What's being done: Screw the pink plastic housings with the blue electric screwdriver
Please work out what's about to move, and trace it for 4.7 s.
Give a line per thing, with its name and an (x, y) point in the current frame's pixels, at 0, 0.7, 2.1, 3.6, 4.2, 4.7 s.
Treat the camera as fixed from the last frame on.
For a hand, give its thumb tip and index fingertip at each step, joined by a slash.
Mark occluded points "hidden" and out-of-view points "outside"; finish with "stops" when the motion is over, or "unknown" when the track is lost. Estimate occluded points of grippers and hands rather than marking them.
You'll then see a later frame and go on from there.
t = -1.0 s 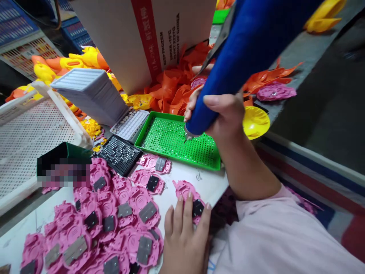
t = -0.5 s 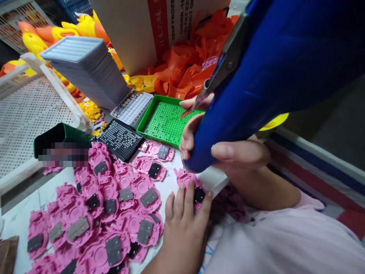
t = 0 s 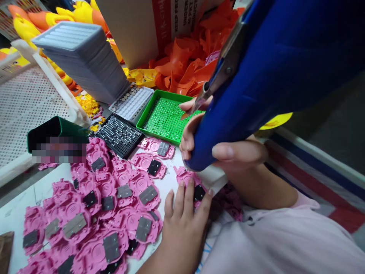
blue electric screwdriver: (265, 76) hidden (247, 8) (242, 8) (235, 12) hidden
pink housing with grey plate: (144, 190) (144, 190) (144, 193) (189, 197) stops
left hand: (206, 211)/(209, 192) (205, 209)/(208, 191) (160, 203)/(157, 191) (203, 216)/(203, 198) stops

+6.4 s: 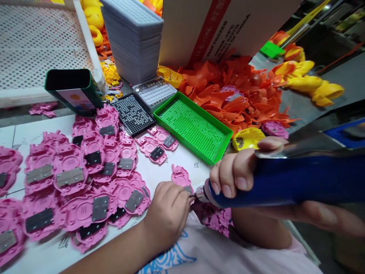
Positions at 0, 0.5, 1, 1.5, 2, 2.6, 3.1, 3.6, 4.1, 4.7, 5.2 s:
blue electric screwdriver: (291, 174) (287, 158) (261, 137) (241, 144) (290, 58) (275, 67) (292, 61) (259, 126) (250, 125) (244, 144) (300, 70)
left hand: (186, 199)/(192, 201) (196, 206)/(194, 196) (188, 198)/(191, 189) (188, 197)/(192, 189) (187, 200)/(191, 188) (186, 200)/(191, 189) (186, 199)/(191, 189) (187, 199)/(192, 189) (187, 198)/(191, 189) (190, 198)/(192, 190) (197, 187)/(184, 161)
right hand: (327, 213)/(281, 147) (293, 181)/(269, 147) (239, 162)/(224, 133) (218, 168)/(211, 137) (249, 89)/(246, 88) (232, 92)/(242, 91) (241, 89)/(248, 88) (238, 155)/(224, 124) (224, 154)/(209, 145) (211, 176)/(201, 156) (253, 95)/(250, 98)

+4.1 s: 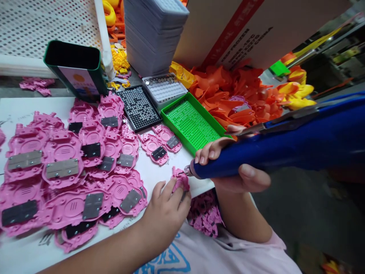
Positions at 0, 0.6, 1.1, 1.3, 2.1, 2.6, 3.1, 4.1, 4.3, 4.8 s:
blue electric screwdriver: (285, 143) (282, 165) (331, 91) (315, 92) (314, 89) (325, 129) (299, 124) (335, 90) (312, 93) (303, 95)
pink housing with black plate: (155, 150) (155, 150) (155, 150) (155, 147) (179, 173) (180, 174) stops
left hand: (185, 203)/(189, 194) (187, 203)/(190, 195) (195, 193)/(186, 165) (188, 187)/(177, 158) (191, 200)/(194, 186) (188, 195)/(192, 185) (188, 195)/(192, 185) (187, 195)/(191, 187) stops
right hand: (248, 170)/(228, 156) (232, 192)/(222, 168) (274, 109)/(268, 112) (262, 105)/(264, 108) (268, 105)/(263, 109) (283, 146)/(270, 132) (242, 150)/(234, 131) (277, 107)/(273, 109) (266, 106)/(265, 109) (260, 109)/(258, 110)

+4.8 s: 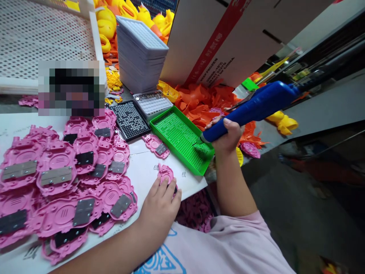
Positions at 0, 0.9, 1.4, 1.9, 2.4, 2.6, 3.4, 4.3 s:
blue electric screwdriver: (251, 110) (251, 127) (235, 130) (238, 130) (264, 111) (257, 111) hidden (236, 128)
pink housing with grey plate: (157, 146) (157, 146) (157, 146) (157, 146) (157, 146) (156, 146) (167, 170) (167, 173)
left hand: (174, 199)/(179, 191) (177, 199)/(180, 191) (179, 199)/(180, 191) (181, 204)/(184, 196) (184, 180)/(179, 164) (184, 176)/(174, 156) (179, 190)/(179, 181) (179, 190)/(179, 188)
right hand: (226, 120)/(225, 120) (217, 148)/(209, 139) (194, 159)/(188, 145) (207, 158)/(194, 149) (235, 121)/(233, 124) (231, 121)/(231, 124) unknown

